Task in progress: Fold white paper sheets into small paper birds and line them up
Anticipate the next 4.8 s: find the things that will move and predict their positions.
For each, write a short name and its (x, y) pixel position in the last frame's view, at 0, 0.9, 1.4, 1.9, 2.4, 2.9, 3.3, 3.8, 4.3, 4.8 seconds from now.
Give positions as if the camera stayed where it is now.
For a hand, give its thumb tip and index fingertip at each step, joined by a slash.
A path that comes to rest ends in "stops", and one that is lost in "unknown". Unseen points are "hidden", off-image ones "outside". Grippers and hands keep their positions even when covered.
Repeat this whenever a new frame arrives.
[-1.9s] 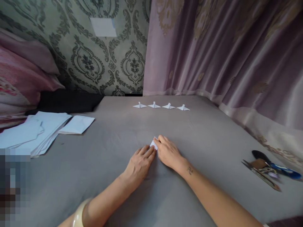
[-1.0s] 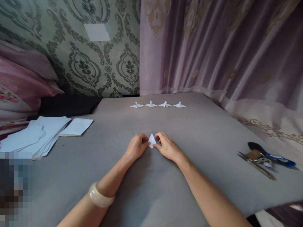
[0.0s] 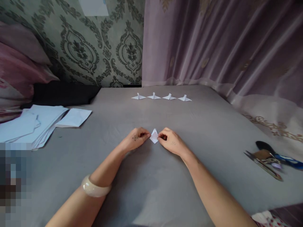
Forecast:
left hand: (150, 136)/(151, 139) (150, 138)/(153, 141) (148, 147)/(151, 145) (153, 138)/(150, 141) (153, 139)/(151, 137) (156, 136)/(152, 138) (153, 134)/(155, 133) (149, 140)/(152, 142) (147, 143)/(152, 139) (149, 142)/(152, 139)
right hand: (159, 138)/(158, 139) (160, 139)/(156, 141) (163, 146)/(157, 145) (157, 137)/(160, 138) (163, 138)/(163, 136) (160, 140)/(157, 132) (161, 134)/(159, 134) (162, 140)/(156, 141) (158, 144)/(156, 138) (159, 144)/(157, 139)

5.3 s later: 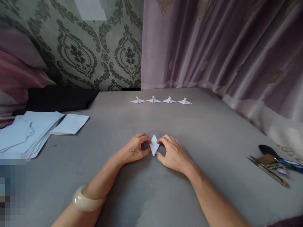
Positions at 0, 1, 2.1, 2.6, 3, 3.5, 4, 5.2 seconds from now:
left hand: (148, 149)/(152, 145) (150, 142)/(151, 145) (151, 142)/(151, 145) (151, 141)/(151, 145) (150, 141)/(150, 144) (150, 142)/(150, 140) (152, 152)/(154, 151) (149, 143)/(151, 143)
right hand: (160, 152)/(158, 145) (160, 143)/(158, 146) (161, 139)/(160, 146) (158, 140)/(158, 144) (158, 141)/(158, 143) (158, 142)/(159, 143) (161, 148)/(153, 145) (159, 146)/(159, 144)

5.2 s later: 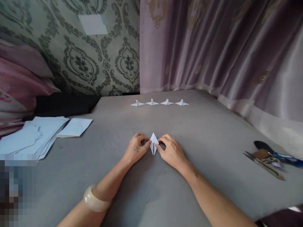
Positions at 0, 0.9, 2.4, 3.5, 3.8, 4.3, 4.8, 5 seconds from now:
white folded paper bird: (153, 144) (157, 135) (157, 142) (156, 136) (156, 138) (157, 142) stops
left hand: (148, 141)/(150, 142) (153, 141)/(153, 141) (156, 142)/(157, 138) (151, 140)/(153, 135) (156, 139)/(155, 136) (157, 140)/(155, 142) (157, 140)/(154, 140) (157, 139)/(156, 133)
right hand: (158, 144)/(157, 142) (161, 139)/(163, 136) (160, 138)/(157, 139) (160, 136)/(159, 136) (159, 138)/(158, 138) (159, 140)/(156, 140) (156, 141)/(155, 140) (156, 140)/(156, 139)

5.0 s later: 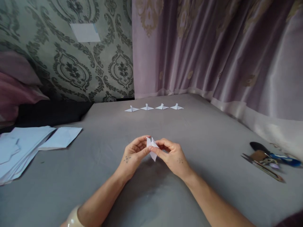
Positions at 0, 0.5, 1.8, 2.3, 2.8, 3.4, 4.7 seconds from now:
left hand: (152, 147)/(151, 140) (153, 144)/(152, 146) (152, 148)/(150, 147) (152, 145)/(149, 141) (154, 148)/(155, 149) (157, 151)/(159, 149) (147, 148)/(151, 147)
right hand: (152, 148)/(151, 147) (156, 145)/(158, 145) (155, 146)/(153, 146) (154, 147)/(154, 146) (156, 148)/(157, 147) (158, 146)/(157, 150) (162, 145)/(162, 147)

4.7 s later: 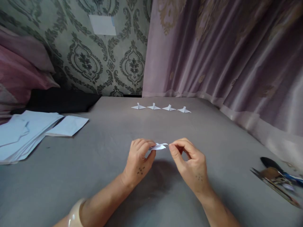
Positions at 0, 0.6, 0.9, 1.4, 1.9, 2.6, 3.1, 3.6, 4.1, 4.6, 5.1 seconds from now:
white folded paper bird: (159, 146) (159, 151) (158, 152) (159, 152) (157, 149) (160, 152) (161, 153) (162, 155) (157, 148) (157, 150) (156, 148)
left hand: (153, 148)/(157, 148) (154, 152)/(160, 150) (160, 154)/(161, 152) (163, 152)/(160, 154) (162, 151)/(156, 148) (162, 150)/(159, 154) (161, 150)/(154, 152) (164, 153)/(161, 156) (159, 146)/(158, 146) (157, 146)/(153, 144) (152, 144)/(155, 143)
right hand: (171, 147)/(171, 149) (166, 151)/(162, 153) (170, 151)/(164, 155) (167, 152)/(165, 152) (167, 150)/(163, 150) (167, 150)/(167, 154) (166, 149)/(169, 139) (166, 148)/(170, 139) (159, 149)/(157, 148) (161, 149)/(161, 145) (159, 151)/(156, 144)

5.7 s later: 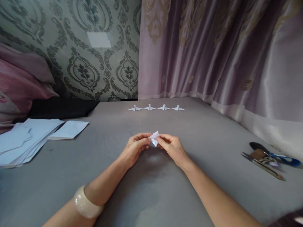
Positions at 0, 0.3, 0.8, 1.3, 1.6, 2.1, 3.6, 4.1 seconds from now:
white folded paper bird: (154, 139) (153, 140) (154, 139) (154, 140) (154, 140) (151, 134) (152, 134) (156, 133)
left hand: (152, 140)/(152, 136) (153, 137)/(151, 139) (156, 139)/(155, 139) (153, 135)/(155, 140) (155, 139)/(155, 141) (152, 135)/(151, 137) (154, 139)/(151, 139) (147, 130)/(152, 131)
right hand: (156, 138)/(154, 137) (157, 136)/(155, 137) (158, 137)/(160, 133) (157, 138)/(155, 140) (157, 138)/(155, 140) (154, 142)/(154, 140) (160, 138)/(163, 127) (157, 139)/(156, 135)

